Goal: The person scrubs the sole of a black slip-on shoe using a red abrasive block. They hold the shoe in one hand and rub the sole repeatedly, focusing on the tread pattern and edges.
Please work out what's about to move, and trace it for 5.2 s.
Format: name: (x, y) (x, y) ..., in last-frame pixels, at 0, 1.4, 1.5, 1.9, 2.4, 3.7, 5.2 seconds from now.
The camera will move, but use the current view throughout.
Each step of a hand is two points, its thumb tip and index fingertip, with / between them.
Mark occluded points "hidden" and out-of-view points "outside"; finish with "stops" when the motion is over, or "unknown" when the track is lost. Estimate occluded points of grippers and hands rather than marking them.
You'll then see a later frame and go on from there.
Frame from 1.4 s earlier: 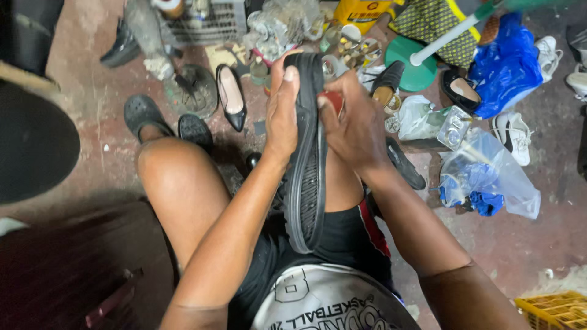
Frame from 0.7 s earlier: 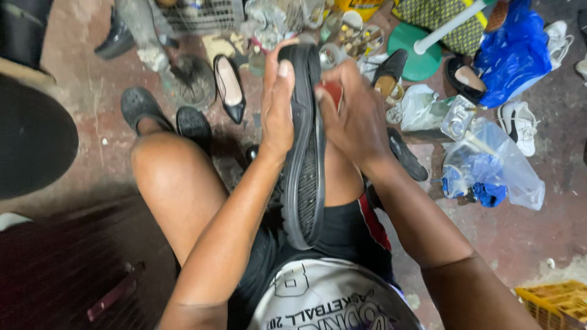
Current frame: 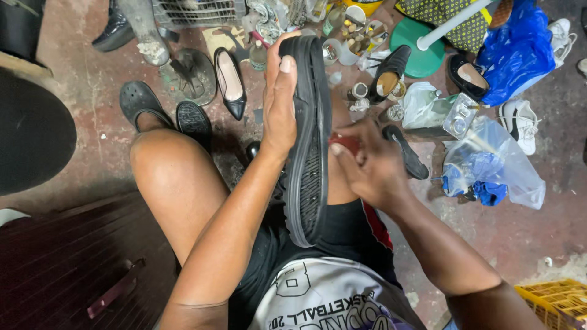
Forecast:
black rubber shoe sole: (309, 140) (303, 142) (298, 140) (292, 128) (282, 120) (296, 128) (300, 117)
folded red sandpaper: (345, 144) (336, 74) (333, 107) (336, 84) (329, 84) (308, 94) (317, 117)
left hand: (288, 62)/(299, 40) (291, 67)/(298, 38) (284, 58)/(294, 34) (256, 48)/(288, 28) (238, 41)/(292, 43) (263, 51)/(259, 20) (280, 41)/(278, 15)
right hand: (337, 144)/(346, 133) (330, 83)/(337, 64) (326, 109)/(327, 92) (334, 92)/(336, 68) (323, 96)/(323, 75) (299, 91)/(306, 78) (320, 119)/(308, 111)

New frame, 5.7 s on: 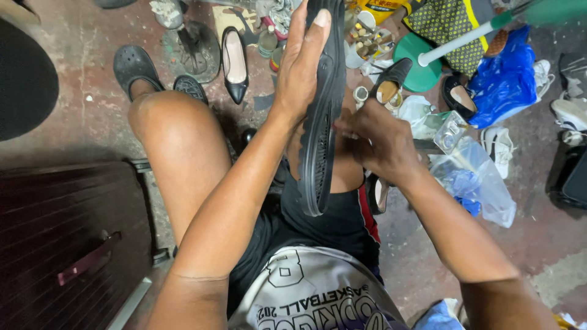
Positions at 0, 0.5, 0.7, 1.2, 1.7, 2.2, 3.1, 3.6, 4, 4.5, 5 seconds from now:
black rubber shoe sole: (323, 101) (322, 103) (323, 105) (248, 94) (193, 98) (207, 97) (303, 78) (328, 67) (327, 69) (325, 71) (334, 72)
folded red sandpaper: (346, 132) (341, 132) (354, 83) (387, 137) (296, 189) (283, 201) (357, 115) (361, 89) (350, 97) (342, 80) (348, 87)
left hand: (317, 25)/outside (317, 30)/(316, 4) (315, 27)/(310, 0) outside (168, 11)/outside (197, 9)/outside outside/(314, 18) (316, 28)/(342, 50) (318, 24)/(317, 26) (324, 29)/(321, 18) (333, 33)/(335, 28)
right hand: (349, 131)/(339, 118) (348, 141)/(337, 123) (353, 87)/(345, 79) (384, 147)/(374, 139) (293, 201)/(287, 194) (282, 214)/(273, 204) (346, 128)/(342, 117) (360, 95)/(363, 79) (345, 106)/(340, 99) (346, 95)/(339, 87) (350, 93)/(347, 85)

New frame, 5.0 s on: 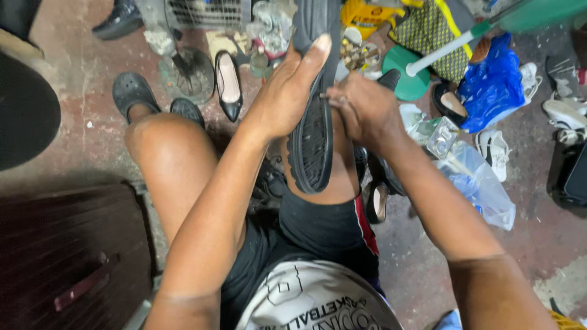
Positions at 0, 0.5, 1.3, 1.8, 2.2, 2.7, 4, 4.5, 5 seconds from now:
black rubber shoe sole: (318, 84) (320, 74) (350, 42) (347, 42) (337, 46) (331, 48) (300, 39) (324, 33) (338, 49)
folded red sandpaper: (334, 98) (333, 141) (352, 110) (359, 105) (371, 130) (358, 109) (333, 94) (362, 110) hidden
left hand: (315, 48)/(318, 43) (327, 66)/(318, 53) (349, 50)/(345, 12) (350, 57)/(341, 15) (338, 49)/(316, 20) (332, 47)/(324, 14) (307, 84)/(297, 33) (329, 88)/(309, 35) (343, 100)/(318, 35)
right hand: (336, 103)/(333, 96) (344, 146)/(335, 138) (353, 123)/(353, 118) (355, 112)/(356, 101) (356, 136)/(360, 132) (342, 104)/(358, 111) (325, 97)/(335, 88) (356, 118)/(354, 101) (351, 120)/(360, 116)

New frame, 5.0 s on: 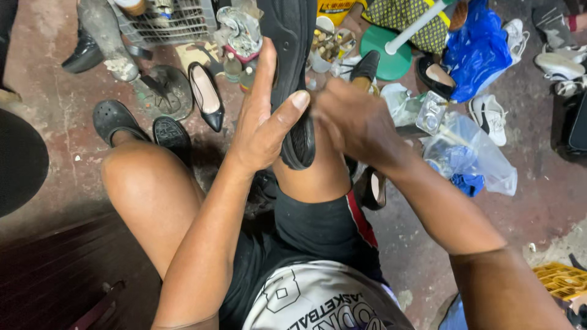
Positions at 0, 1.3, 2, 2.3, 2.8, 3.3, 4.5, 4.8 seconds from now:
black rubber shoe sole: (290, 50) (283, 59) (286, 57) (285, 53) (283, 55) (282, 56) (275, 165) (265, 130)
folded red sandpaper: hidden hidden (331, 141) (325, 142) (335, 138) (337, 115) (347, 103) (342, 128)
left hand: (302, 101)/(270, 39) (322, 125)/(316, 93) (313, 120)/(304, 76) (317, 121)/(303, 73) (314, 118)/(305, 74) (317, 117)/(304, 98) (326, 173)/(310, 76) (330, 170)/(297, 53)
right hand: (320, 118)/(327, 113) (327, 131)/(327, 121) (324, 142)/(321, 136) (323, 143)/(322, 136) (326, 138)/(324, 132) (332, 126)/(334, 117) (344, 111)/(341, 101) (334, 127)/(331, 118)

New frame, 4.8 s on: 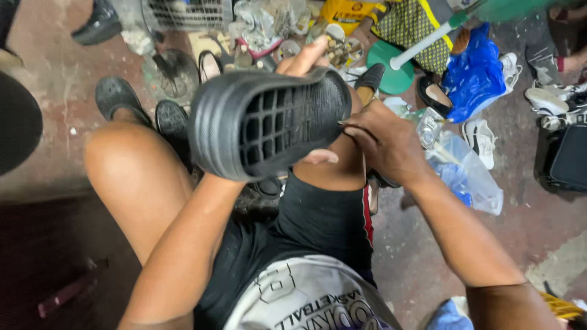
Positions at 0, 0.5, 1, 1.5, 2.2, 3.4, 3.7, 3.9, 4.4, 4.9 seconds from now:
black rubber shoe sole: (280, 122) (283, 76) (275, 145) (303, 184) (295, 169) (309, 181) (296, 179) (223, 109) (196, 100) (189, 98)
folded red sandpaper: (353, 126) (360, 111) (352, 109) hidden hidden (355, 150) (345, 153) (393, 111) (342, 98) (297, 93)
left hand: (342, 165)/(317, 46) (343, 150)/(317, 34) (340, 179)/(330, 65) (341, 166)/(344, 110) (340, 168)/(330, 90) (303, 140)/(343, 110) (315, 119)/(339, 91) (302, 158)/(258, 45) (138, 108)/(214, 71) (131, 108)/(207, 72)
right hand: (345, 125)/(343, 115) (354, 112)/(352, 106) (346, 119)/(349, 110) (347, 133)/(348, 120) (354, 118)/(347, 108) (343, 154)/(340, 145) (337, 154)/(336, 145) (388, 123)/(380, 116) (339, 103)/(320, 90) (294, 101)/(275, 85)

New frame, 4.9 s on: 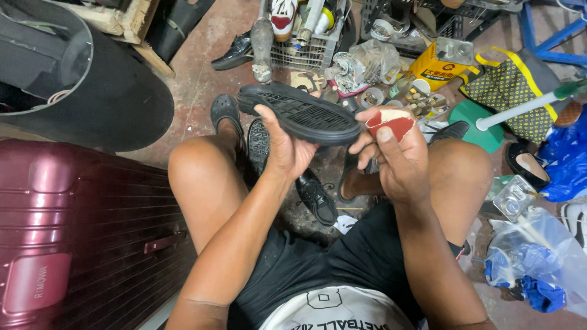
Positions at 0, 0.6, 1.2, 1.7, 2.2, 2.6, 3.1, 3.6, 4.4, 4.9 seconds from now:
black rubber shoe sole: (297, 111) (310, 111) (304, 99) (281, 104) (271, 114) (273, 109) (279, 107) (300, 107) (286, 102) (285, 96)
folded red sandpaper: (391, 125) (403, 118) (399, 130) (296, 237) (258, 258) (256, 258) (257, 264) (275, 239) (282, 228) (345, 168)
left hand: (258, 108)/(315, 95) (340, 113)/(334, 110) (272, 93)/(314, 74) (226, 70)/(307, 59) (229, 80)/(304, 99) (232, 77)/(308, 102) (239, 69)/(311, 70) (257, 78)/(299, 79) (243, 92)/(282, 82) (256, 89)/(292, 84)
right hand: (387, 129)/(372, 114) (407, 115)/(396, 107) (400, 133)/(388, 128) (289, 242)/(289, 222) (270, 267)/(257, 247) (273, 268)/(254, 247) (267, 266)/(252, 250) (276, 245)/(267, 228) (283, 237)/(275, 221) (341, 172)/(333, 164)

